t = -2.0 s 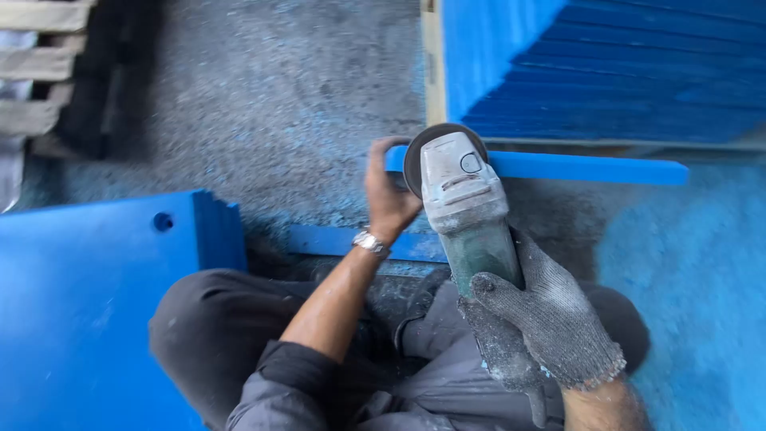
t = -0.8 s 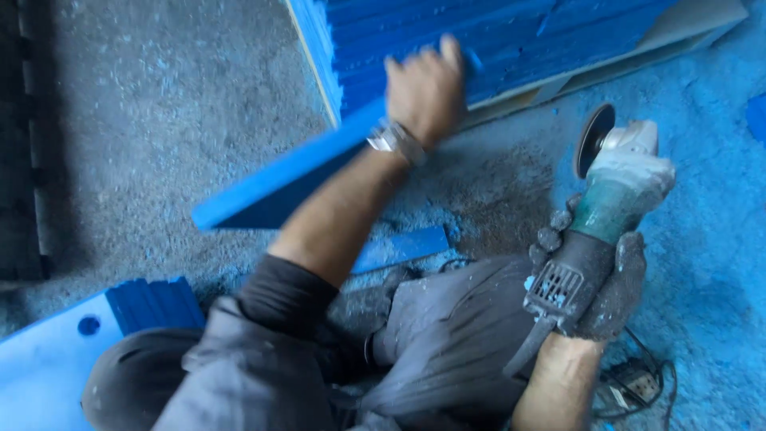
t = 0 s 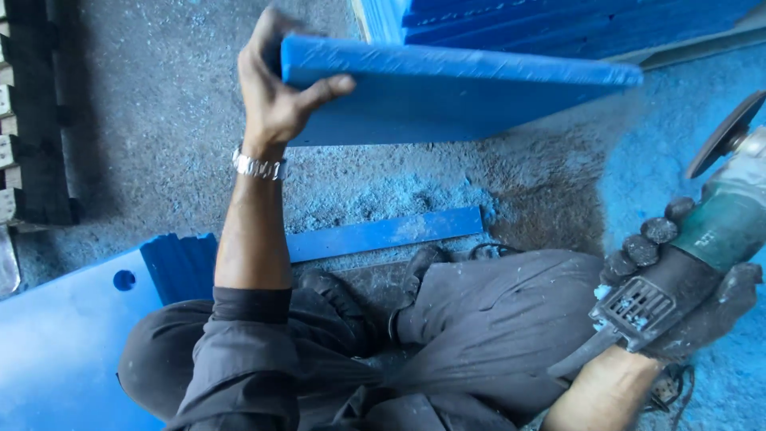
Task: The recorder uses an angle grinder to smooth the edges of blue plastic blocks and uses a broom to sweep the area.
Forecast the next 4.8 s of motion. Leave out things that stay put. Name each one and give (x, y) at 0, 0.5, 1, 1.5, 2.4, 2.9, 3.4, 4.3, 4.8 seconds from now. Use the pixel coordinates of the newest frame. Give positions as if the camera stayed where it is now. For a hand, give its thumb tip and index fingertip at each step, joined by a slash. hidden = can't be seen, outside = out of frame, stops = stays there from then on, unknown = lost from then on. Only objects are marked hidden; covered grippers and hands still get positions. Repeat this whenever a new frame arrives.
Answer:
green and gray angle grinder: (712, 237) (635, 197) (595, 169) (596, 157) (590, 168) (608, 170) (554, 163) (525, 165) (485, 160)
blue plastic slab: (437, 93) (388, 116) (375, 117) (375, 115) (374, 121) (373, 118) (375, 120) (371, 115) (376, 114)
left hand: (357, 88)/(317, 40) (283, 118)/(240, 96) (277, 123)/(238, 103) (273, 120)/(237, 100) (275, 125)/(236, 103) (273, 122)/(234, 100) (278, 124)/(239, 102) (281, 122)/(242, 101) (284, 123)/(244, 101)
right hand: (745, 288)/(677, 239) (641, 239)/(616, 197) (590, 179)/(598, 154) (590, 166)/(597, 143) (581, 178)/(586, 155) (611, 174)/(610, 154) (558, 174)/(557, 153) (519, 182)/(535, 155) (473, 181)/(489, 149)

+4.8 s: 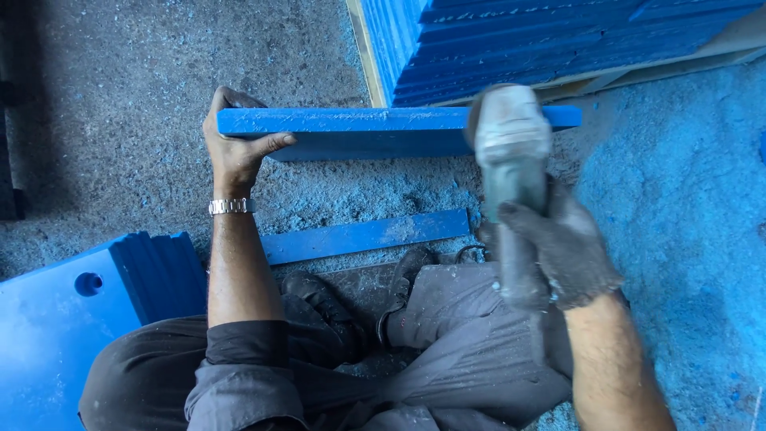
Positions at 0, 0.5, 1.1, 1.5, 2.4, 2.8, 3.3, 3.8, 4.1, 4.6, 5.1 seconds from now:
green and gray angle grinder: (515, 189) (528, 202) (556, 197) (521, 199) (451, 198) (499, 197) (491, 197) (348, 186) (439, 186) (400, 197) (327, 193)
blue plastic slab: (395, 131) (397, 133) (401, 131) (398, 133) (396, 133) (405, 127) (403, 128) (405, 129) (385, 128) (359, 135) (403, 133)
left hand: (298, 136)/(253, 109) (302, 138)/(258, 115) (305, 142)/(263, 116) (301, 144)/(259, 117) (301, 147)/(261, 121) (307, 147)/(262, 119) (306, 145)/(266, 116) (298, 145)/(266, 116) (299, 148)/(265, 120) stops
right hand: (506, 212)/(515, 175) (519, 220)/(528, 191) (555, 206)/(552, 185) (528, 208)/(515, 191) (450, 216)/(458, 184) (485, 214)/(493, 186) (479, 209)/(484, 185) (339, 208)/(357, 180) (426, 207)/(441, 172) (383, 218)/(406, 183) (309, 214)/(334, 177)

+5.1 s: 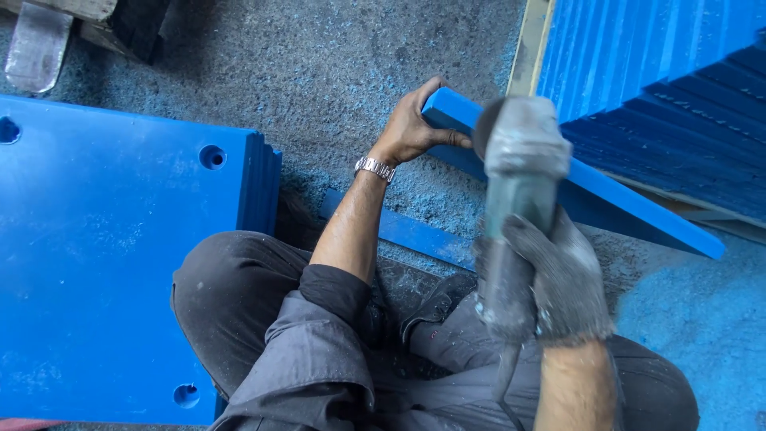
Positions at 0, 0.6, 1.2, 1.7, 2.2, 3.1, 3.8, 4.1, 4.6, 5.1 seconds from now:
green and gray angle grinder: (518, 210) (512, 211) (521, 227) (519, 211) (691, 310) (733, 346) (737, 375) (739, 387) outside (761, 403)
blue plastic slab: (577, 186) (574, 184) (586, 194) (578, 184) (568, 185) (560, 182) (535, 169) (550, 147) outside (649, 190)
left hand: (466, 146)/(453, 100) (466, 147)/(450, 100) (473, 149)/(460, 104) (468, 140)/(453, 107) (469, 148)/(459, 106) (470, 149)/(457, 108) (637, 231)/(673, 215) (682, 203)/(716, 184) (719, 140)/(747, 70) (582, 147)/(563, 96)
right hand: (508, 222)/(517, 195) (499, 225)/(510, 199) (522, 238)/(520, 215) (524, 212)/(503, 203) (720, 313)/(692, 281) (758, 355)/(729, 323) outside/(739, 353) outside/(739, 362) outside outside/(745, 387)

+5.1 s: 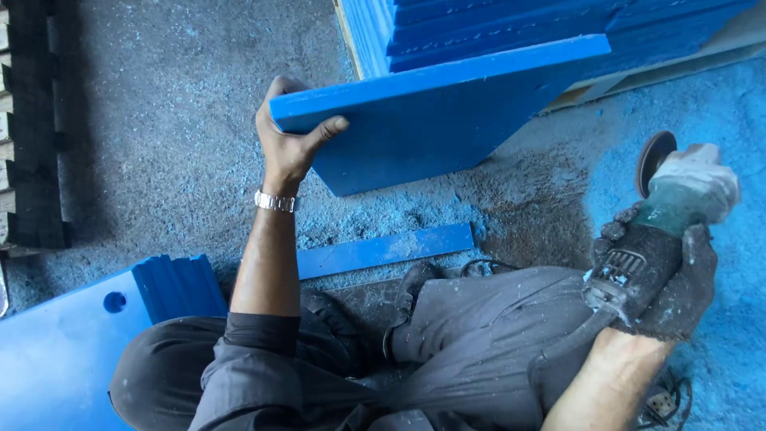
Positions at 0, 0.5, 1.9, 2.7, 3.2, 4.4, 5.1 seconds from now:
green and gray angle grinder: (662, 225) (647, 195) (573, 174) (652, 183) (383, 205) (660, 243) (665, 244)
blue plastic slab: (431, 117) (430, 129) (449, 125) (447, 129) (457, 127) (417, 136) (470, 101)
left hand: (348, 123)/(311, 96) (353, 150)/(319, 130) (368, 161)/(336, 139) (367, 161)/(339, 140) (366, 164)/(337, 135) (559, 98)/(572, 69) (430, 48)/(407, 16)
right hand: (702, 237)/(646, 218) (678, 208)/(648, 179) (587, 193)/(572, 169) (665, 195)/(634, 175) (383, 232)/(392, 198) (692, 253)/(650, 228) (702, 263)/(653, 233)

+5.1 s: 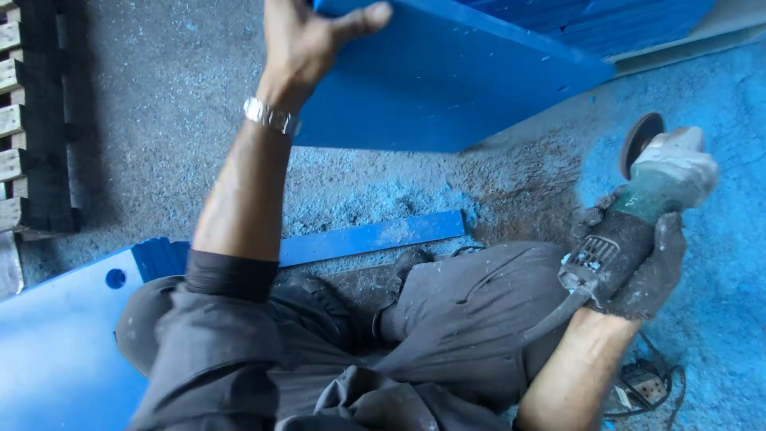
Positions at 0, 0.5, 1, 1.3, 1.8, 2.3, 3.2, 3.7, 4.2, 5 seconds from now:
green and gray angle grinder: (640, 210) (645, 197) (655, 179) (650, 191) (631, 211) (680, 228) (582, 165) (526, 153) (535, 146) (565, 142)
blue plastic slab: (431, 74) (394, 116) (402, 107) (366, 116) (321, 118) (300, 121) (392, 113) stops
left hand: (384, 23)/outside (298, 129)/(270, 109) (308, 130)/(280, 108) (298, 131)/(272, 109) (273, 124)/(272, 114) (270, 123)/(261, 114) (300, 134)/(271, 114) (300, 133)/(271, 114) (300, 132)/(273, 115) (305, 133)/(278, 119)
right hand: (677, 225)/(630, 200) (675, 222)/(631, 191) (678, 214)/(630, 187) (699, 204)/(643, 181) (747, 188)/(682, 171) (761, 183)/(681, 168) (595, 175)/(576, 157) (527, 164)/(532, 144) (538, 156)/(537, 136) (571, 141)/(573, 129)

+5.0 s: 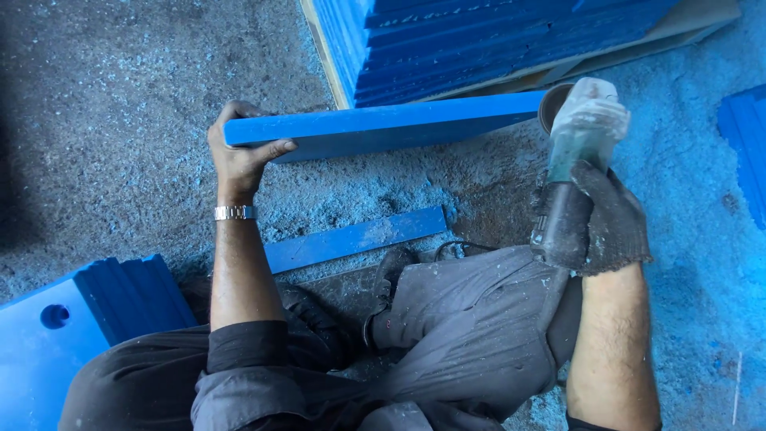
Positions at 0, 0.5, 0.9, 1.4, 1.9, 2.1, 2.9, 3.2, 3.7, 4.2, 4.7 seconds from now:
green and gray angle grinder: (577, 170) (522, 174) (520, 185) (517, 191) (366, 191) (466, 188) (404, 196) (346, 205) (294, 203) (316, 208) (441, 199)
blue plastic slab: (397, 126) (395, 126) (398, 128) (398, 128) (406, 123) (396, 125) (362, 133) (397, 133) (399, 133) (405, 131) (396, 128)
left hand: (297, 144)/(264, 124) (299, 146)/(263, 126) (305, 147)/(271, 124) (305, 146)/(272, 125) (301, 149)/(273, 123) (302, 152)/(276, 124) (306, 155)/(274, 124) (304, 153)/(275, 123) (301, 150)/(274, 117) (308, 153)/(281, 121) (316, 159)/(287, 129)
right hand: (588, 172)/(582, 156) (521, 182)/(519, 156) (505, 196)/(506, 173) (511, 203)/(516, 178) (363, 219)/(377, 184) (453, 206)/(460, 176) (396, 216)/(408, 178) (341, 237)/(354, 196) (290, 224)/(308, 189) (306, 222)/(323, 193) (381, 202)/(385, 180)

